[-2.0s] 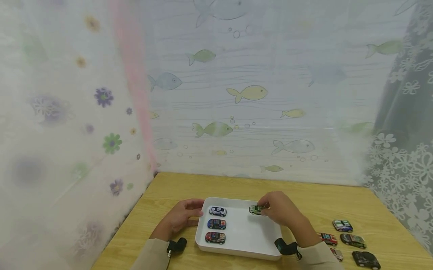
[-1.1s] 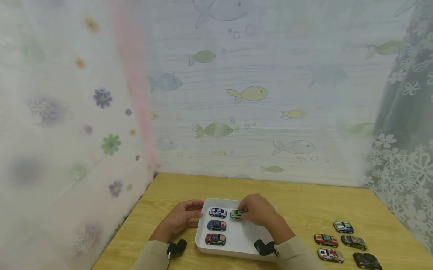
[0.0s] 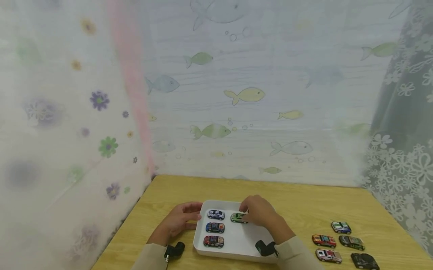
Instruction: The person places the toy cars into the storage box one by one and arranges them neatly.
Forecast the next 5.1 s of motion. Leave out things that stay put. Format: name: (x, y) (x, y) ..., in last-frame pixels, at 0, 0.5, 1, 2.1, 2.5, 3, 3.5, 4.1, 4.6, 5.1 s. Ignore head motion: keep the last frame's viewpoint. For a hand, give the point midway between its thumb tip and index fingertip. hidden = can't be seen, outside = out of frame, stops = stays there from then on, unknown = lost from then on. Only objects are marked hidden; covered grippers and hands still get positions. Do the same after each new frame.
red and orange toy car: (324, 241) (324, 241) (324, 241) (324, 241) (322, 242) (321, 242) (318, 242) (315, 242) (313, 242) (307, 241)
right hand: (239, 215) (252, 214) (278, 214) (317, 230) (323, 237) (322, 240) (317, 239) (315, 239) (313, 239) (307, 238)

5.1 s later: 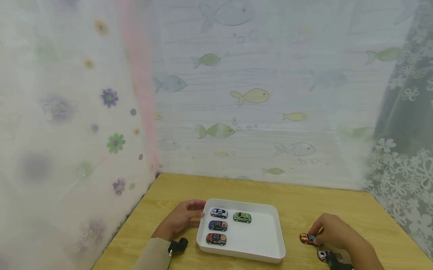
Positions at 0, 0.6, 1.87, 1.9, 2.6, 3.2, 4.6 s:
red and orange toy car: (310, 239) (302, 237) (289, 221) (289, 221) (275, 215) (262, 219) (243, 228)
right hand: (309, 239) (300, 237) (289, 223) (288, 222) (274, 216) (262, 220) (242, 229)

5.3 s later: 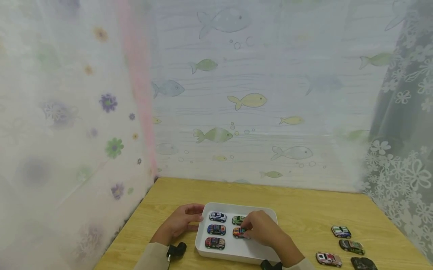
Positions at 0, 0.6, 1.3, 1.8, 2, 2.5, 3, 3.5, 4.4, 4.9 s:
white and red toy car: (329, 259) (329, 259) (329, 259) (329, 259) (329, 259) (326, 259) (325, 258) (319, 250) (288, 225) (267, 215)
right hand: (240, 233) (240, 232) (269, 225) (294, 234) (308, 244) (322, 254) (324, 259) (314, 252) (284, 227) (266, 216)

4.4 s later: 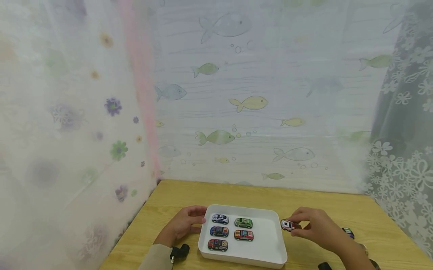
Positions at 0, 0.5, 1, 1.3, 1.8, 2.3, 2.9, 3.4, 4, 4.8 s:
white and red toy car: (290, 226) (269, 215) (261, 217) (254, 223) (244, 234) (243, 243) (241, 246) stops
right hand: (286, 228) (268, 217) (259, 219) (252, 225) (243, 233) (241, 243) (240, 246) (240, 246) (243, 240) (286, 206)

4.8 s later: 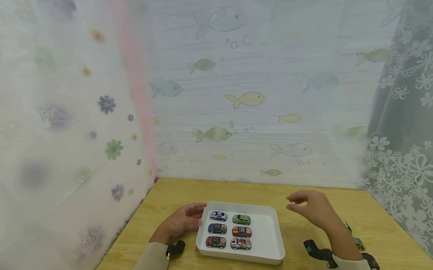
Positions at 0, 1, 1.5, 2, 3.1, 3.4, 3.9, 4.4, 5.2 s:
white, green and blue toy car: (348, 228) (348, 228) (340, 228) (333, 227) (314, 226) (306, 224) (297, 222) (288, 215) (267, 210)
right hand: (284, 203) (332, 218) unknown

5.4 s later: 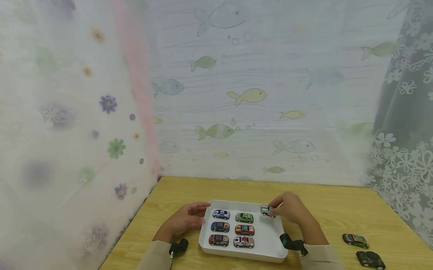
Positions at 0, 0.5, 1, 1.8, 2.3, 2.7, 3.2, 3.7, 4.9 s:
dark olive patterned toy car: (355, 241) (355, 241) (355, 241) (355, 241) (355, 241) (355, 241) (355, 241) (350, 240) (332, 236)
right hand: (267, 211) (266, 216) (265, 218) (269, 211) (304, 218) (334, 229) (348, 240) (345, 240) (327, 234)

